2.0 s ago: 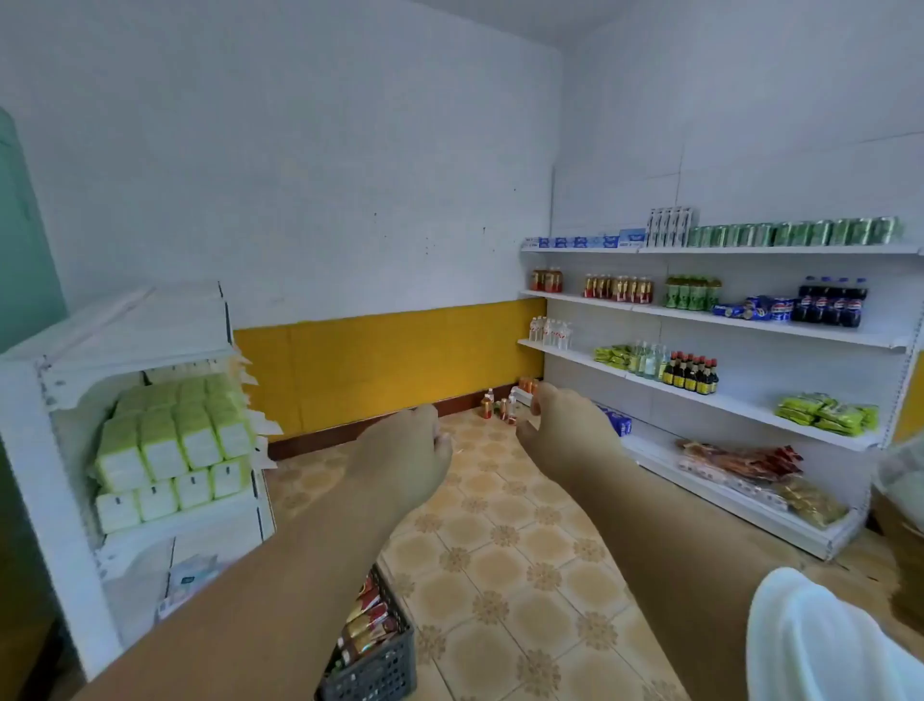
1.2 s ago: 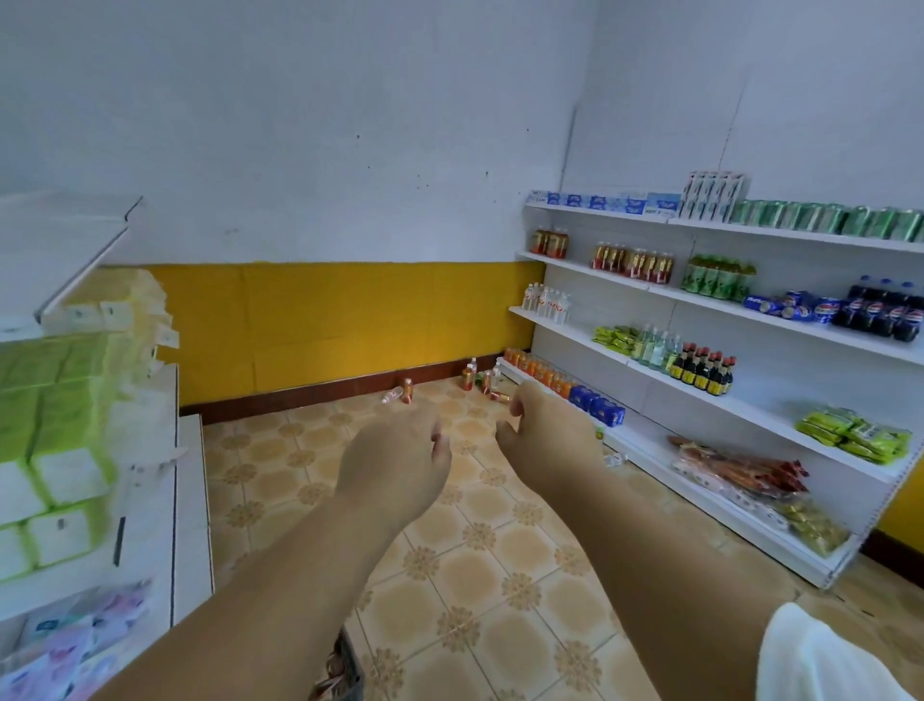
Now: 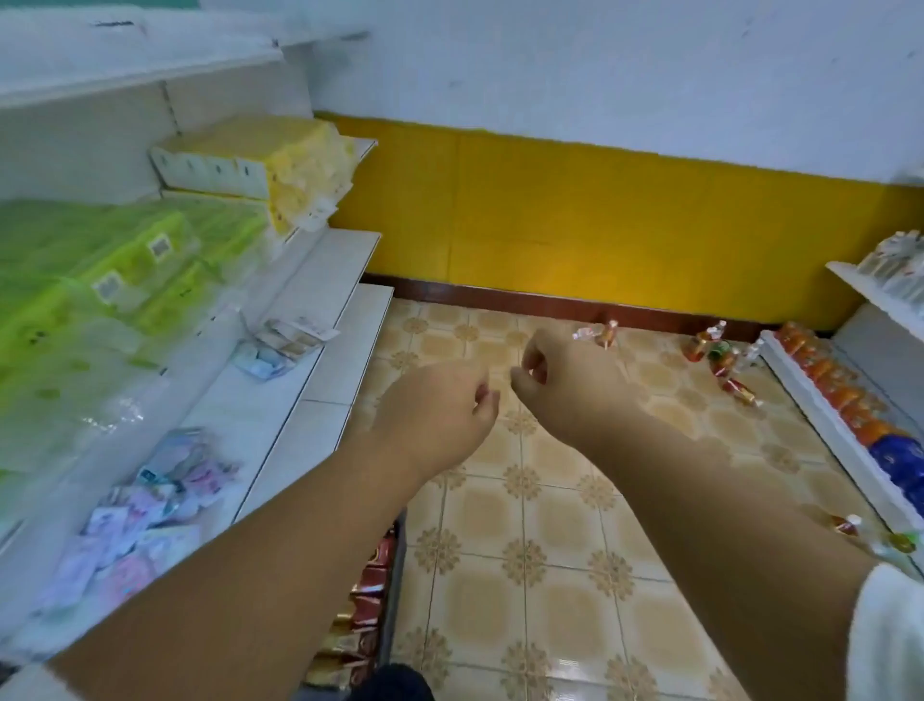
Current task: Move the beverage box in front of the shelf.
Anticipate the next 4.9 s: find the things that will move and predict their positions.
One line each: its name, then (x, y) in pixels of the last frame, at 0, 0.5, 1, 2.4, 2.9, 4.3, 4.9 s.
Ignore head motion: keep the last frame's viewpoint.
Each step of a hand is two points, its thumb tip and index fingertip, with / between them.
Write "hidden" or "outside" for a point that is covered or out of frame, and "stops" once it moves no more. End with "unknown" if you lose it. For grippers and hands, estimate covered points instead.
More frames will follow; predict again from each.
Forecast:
dark gray plastic crate: (361, 607) (361, 607) (361, 607) (361, 607) (361, 607) (335, 603) (336, 607)
left hand: (491, 385)/(473, 399) (426, 330)/(416, 341) (308, 367)/(305, 380) (330, 522)/(307, 529) (358, 520)/(344, 529) (335, 580)/(331, 578) unknown
right hand: (514, 366)/(528, 369) (437, 320)/(445, 321) (331, 349)/(331, 342) (342, 508)/(327, 496) (362, 514)/(358, 507) (343, 525)/(343, 518) unknown

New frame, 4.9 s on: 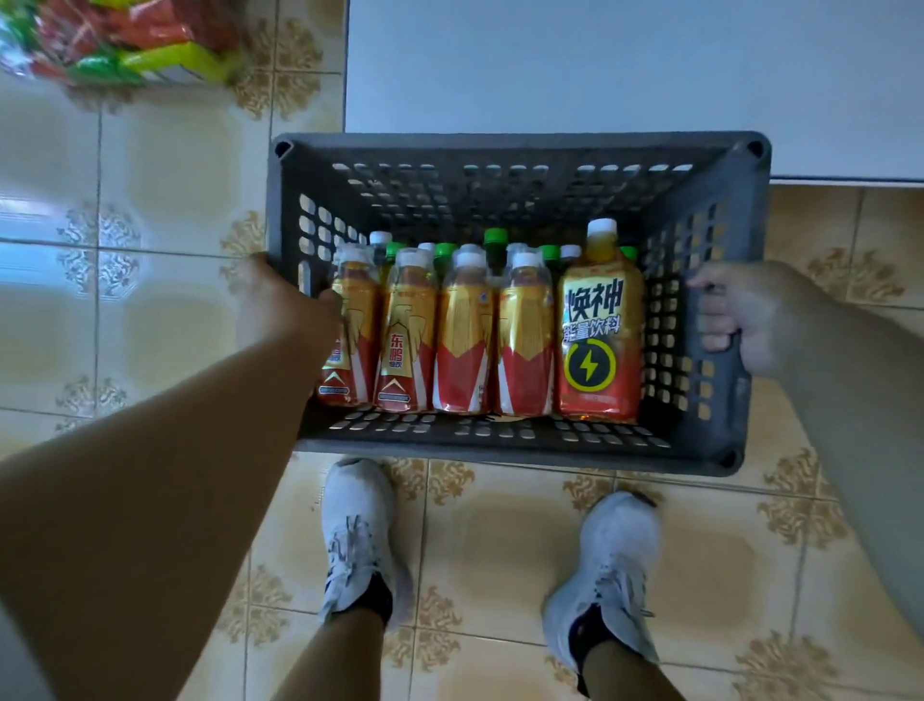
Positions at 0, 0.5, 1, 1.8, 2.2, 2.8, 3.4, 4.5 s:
dark gray plastic crate: (507, 296) (503, 297) (484, 308) hidden hidden hidden hidden hidden

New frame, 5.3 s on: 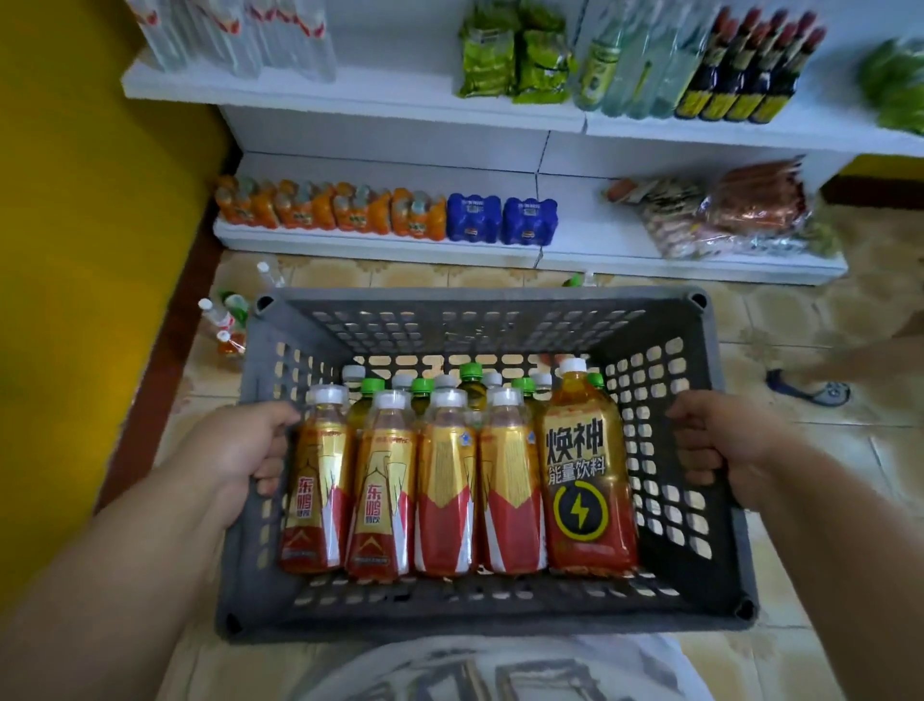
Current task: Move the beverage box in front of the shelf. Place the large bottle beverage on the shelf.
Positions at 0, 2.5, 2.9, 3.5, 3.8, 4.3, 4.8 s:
dark gray plastic crate: (484, 463) (451, 279) (450, 274) (452, 264) (452, 255) stops
large energy drink bottle with lightning logo: (585, 477) (585, 477) (585, 477) (585, 477) (585, 477) (486, 286) (487, 267)
right hand: (666, 421)/(689, 418) (515, 274)/(519, 270) (512, 270)/(517, 265) (514, 271)/(516, 276) (509, 269)/(515, 271) (481, 276)/(491, 288) (482, 257)/(492, 270)

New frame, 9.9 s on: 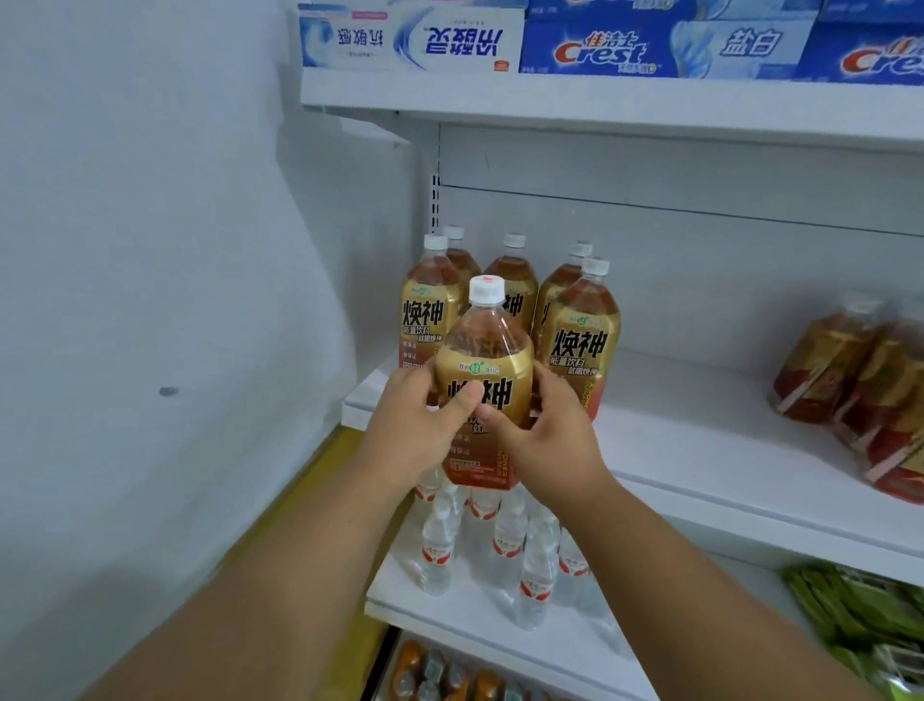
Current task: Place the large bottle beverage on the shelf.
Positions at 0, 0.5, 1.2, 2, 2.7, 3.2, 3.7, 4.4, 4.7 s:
large energy drink bottle with lightning logo: (484, 387) (486, 352) (494, 338) (498, 327) stops
left hand: (483, 372)/(471, 365) (475, 342)/(464, 328) (509, 396)/(450, 342) (513, 376)/(455, 324) (510, 384)/(471, 330) (511, 384)/(474, 328) (511, 385)/(474, 331) (511, 394)/(486, 339) (509, 413)/(498, 356)
right hand: (474, 401)/(498, 362) (475, 365)/(515, 330) (512, 384)/(524, 365) (565, 371)/(600, 343) (553, 368)/(590, 342) (553, 367)/(587, 342) (553, 364)/(587, 343) (556, 360)/(580, 345) (557, 373)/(584, 353)

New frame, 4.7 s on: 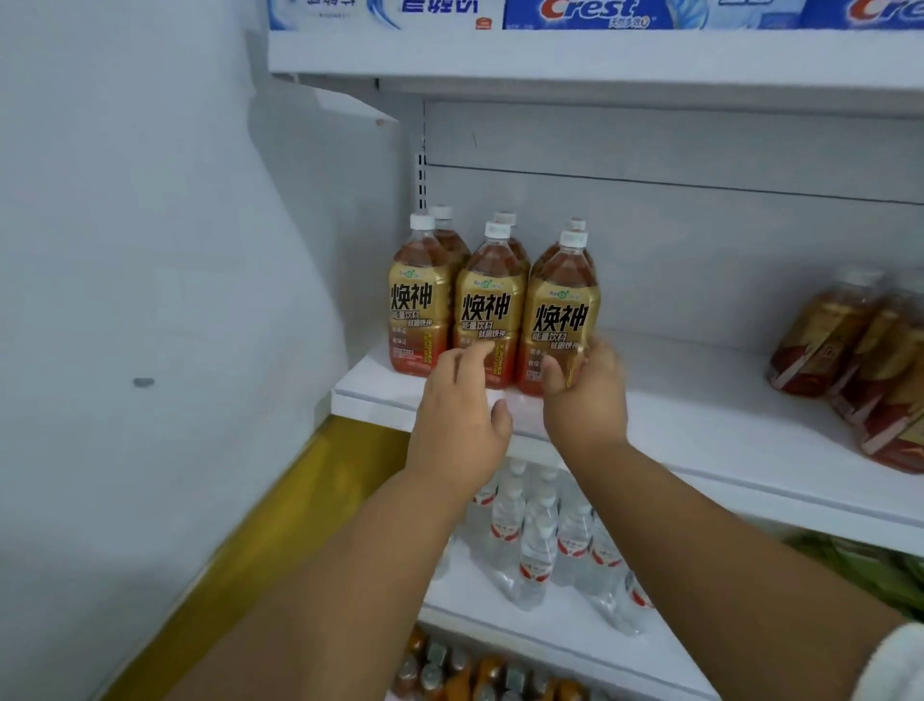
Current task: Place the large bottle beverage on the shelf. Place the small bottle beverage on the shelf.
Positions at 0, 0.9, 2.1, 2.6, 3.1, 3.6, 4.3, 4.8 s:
left hand: (500, 398)/(487, 339) outside outside outside outside outside outside unknown
right hand: (549, 356)/(578, 334) outside outside outside outside outside outside outside

